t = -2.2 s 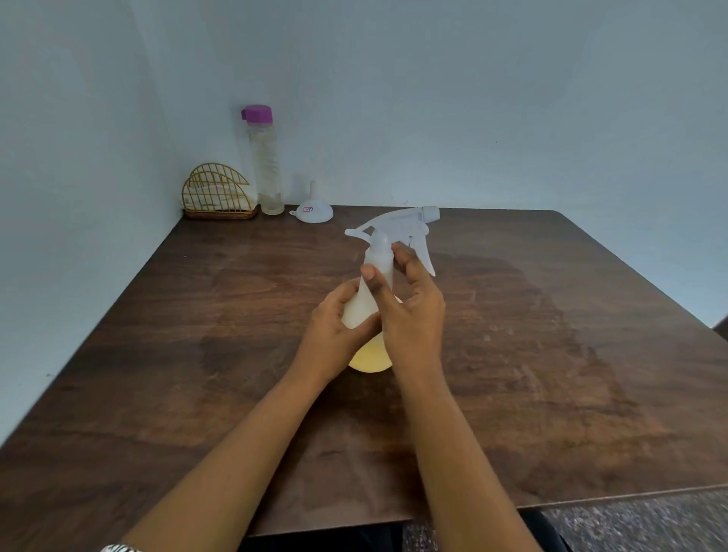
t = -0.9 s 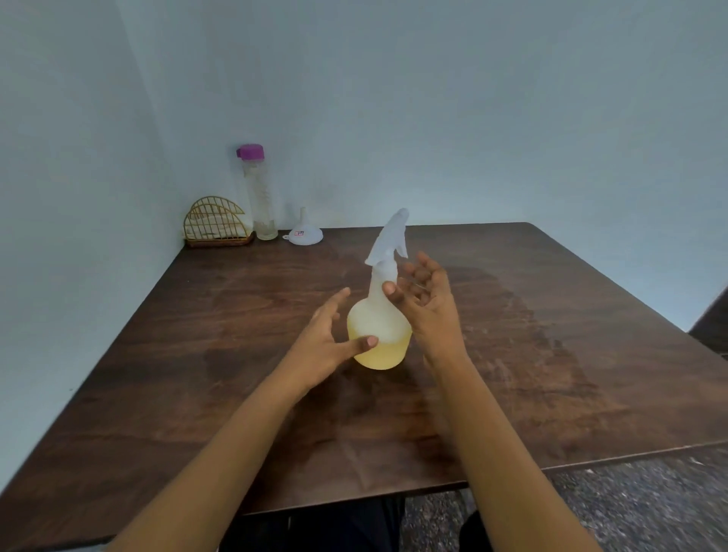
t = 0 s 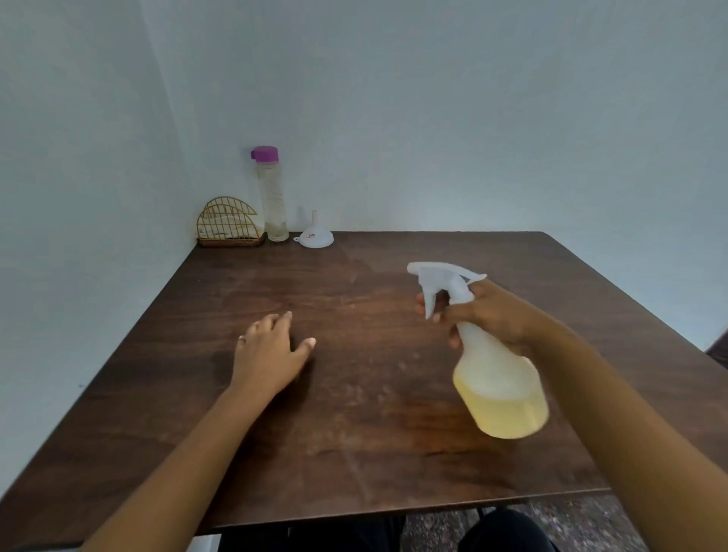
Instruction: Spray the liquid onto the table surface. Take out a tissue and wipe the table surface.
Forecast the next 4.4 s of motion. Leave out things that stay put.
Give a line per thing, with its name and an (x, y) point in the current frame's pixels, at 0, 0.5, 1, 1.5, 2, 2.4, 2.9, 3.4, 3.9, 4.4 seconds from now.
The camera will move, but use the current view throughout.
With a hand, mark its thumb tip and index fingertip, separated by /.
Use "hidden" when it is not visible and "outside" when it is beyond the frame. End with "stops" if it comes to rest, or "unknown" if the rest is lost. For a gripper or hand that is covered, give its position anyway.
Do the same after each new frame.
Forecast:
spray bottle with white trigger nozzle: (487, 362) (539, 393) (538, 394) (469, 312) (383, 231) (371, 218) (369, 210) stops
left hand: (312, 335)/(286, 308) (279, 337)/(278, 321) (272, 335)/(280, 318) (386, 327)/(377, 283) (398, 257)/(374, 228) (383, 237)/(361, 215) (381, 232)/(354, 205) (238, 208)/(237, 190) (222, 225)/(219, 194) (218, 222)/(222, 202)
right hand: (435, 316)/(421, 305) (458, 343)/(451, 334) (455, 339)/(461, 334) (444, 278)/(441, 288) (368, 204)/(364, 197) (354, 206)/(364, 199) (360, 206)/(372, 203) (325, 192)/(343, 177) (241, 206)/(234, 182) (247, 223)/(231, 203)

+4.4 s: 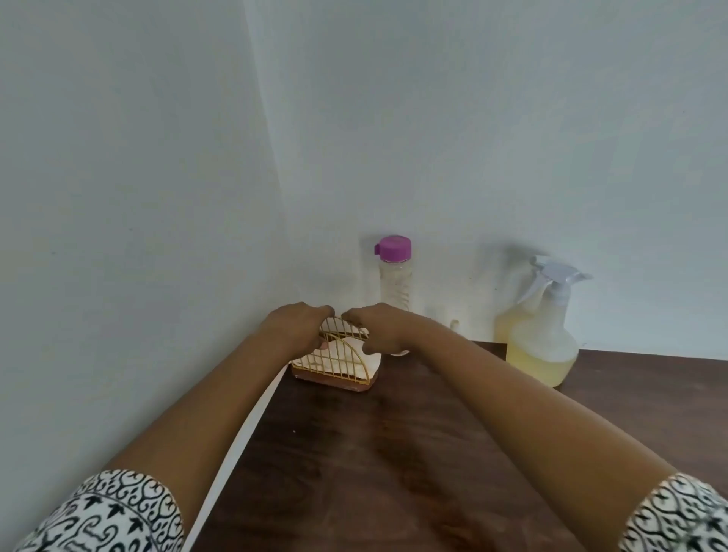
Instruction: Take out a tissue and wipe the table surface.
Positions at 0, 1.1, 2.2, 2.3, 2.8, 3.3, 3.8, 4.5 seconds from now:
white paper tissue: hidden (359, 312) outside outside outside outside hidden outside
left hand: (326, 338)/(333, 305) (343, 351)/(331, 307) outside outside outside outside outside outside
right hand: (364, 344)/(343, 311) (380, 293)/(374, 295) outside outside outside outside outside outside

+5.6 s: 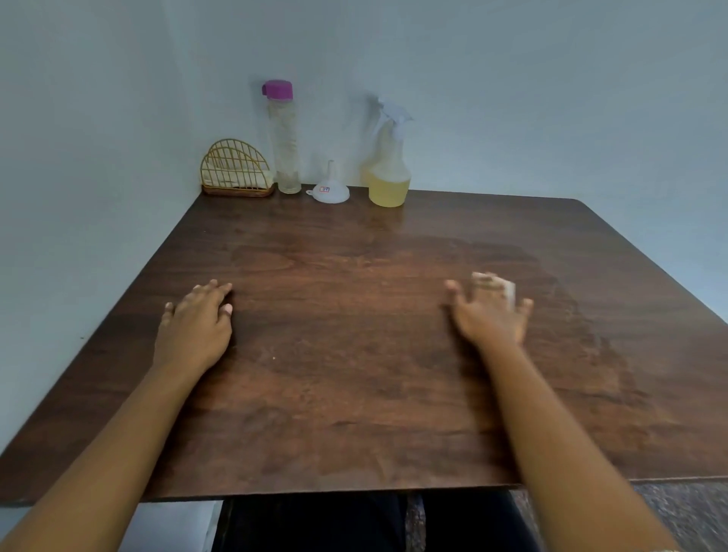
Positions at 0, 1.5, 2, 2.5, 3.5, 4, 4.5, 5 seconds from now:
white paper tissue: (500, 293) (461, 298) (510, 278) (336, 260) (365, 231) (409, 246) (468, 252) (381, 233)
left hand: (223, 304)/(226, 281) (251, 300)/(231, 276) (259, 279)/(252, 259) (256, 272)/(253, 252) (257, 268)/(253, 246) (251, 270)/(250, 249) (254, 277)/(251, 259) (257, 273)/(255, 257)
right hand: (452, 283)/(482, 274) (404, 291)/(445, 281) (469, 271)/(493, 265) (290, 261)/(316, 242) (318, 219)/(350, 213) (367, 234)/(397, 227) (437, 251)/(459, 241) (339, 225)/(370, 216)

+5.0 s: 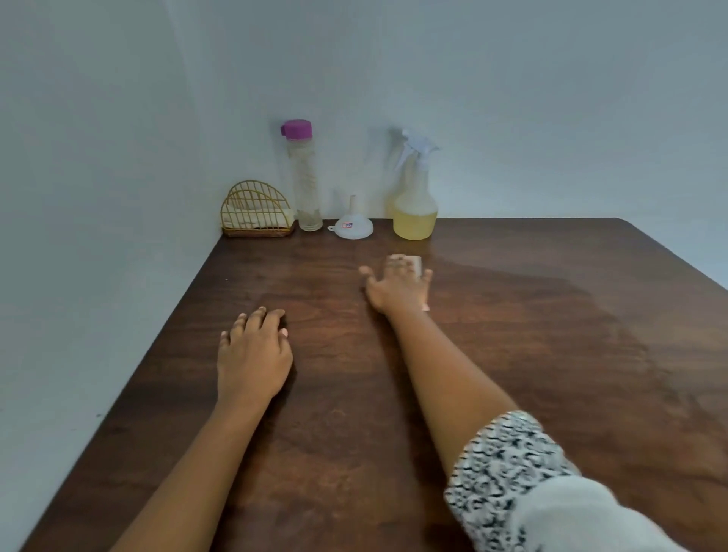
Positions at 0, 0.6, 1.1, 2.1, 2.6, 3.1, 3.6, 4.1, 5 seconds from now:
white paper tissue: (411, 273) (356, 324) (553, 345) (546, 428) (549, 465) (483, 502) outside (587, 315) outside
left hand: (281, 328)/(279, 309) (278, 331)/(276, 314) (315, 377)/(325, 354) (315, 378)/(326, 364) (314, 378)/(325, 364) (322, 381)/(328, 362) (361, 388)/(368, 367) (539, 299)/(543, 292) outside
right hand: (366, 268)/(397, 255) (307, 340)/(331, 304) (497, 339)/(533, 322) (488, 439)/(511, 388) (518, 538)/(515, 428) outside/(453, 490) outside (577, 291)/(554, 291) outside

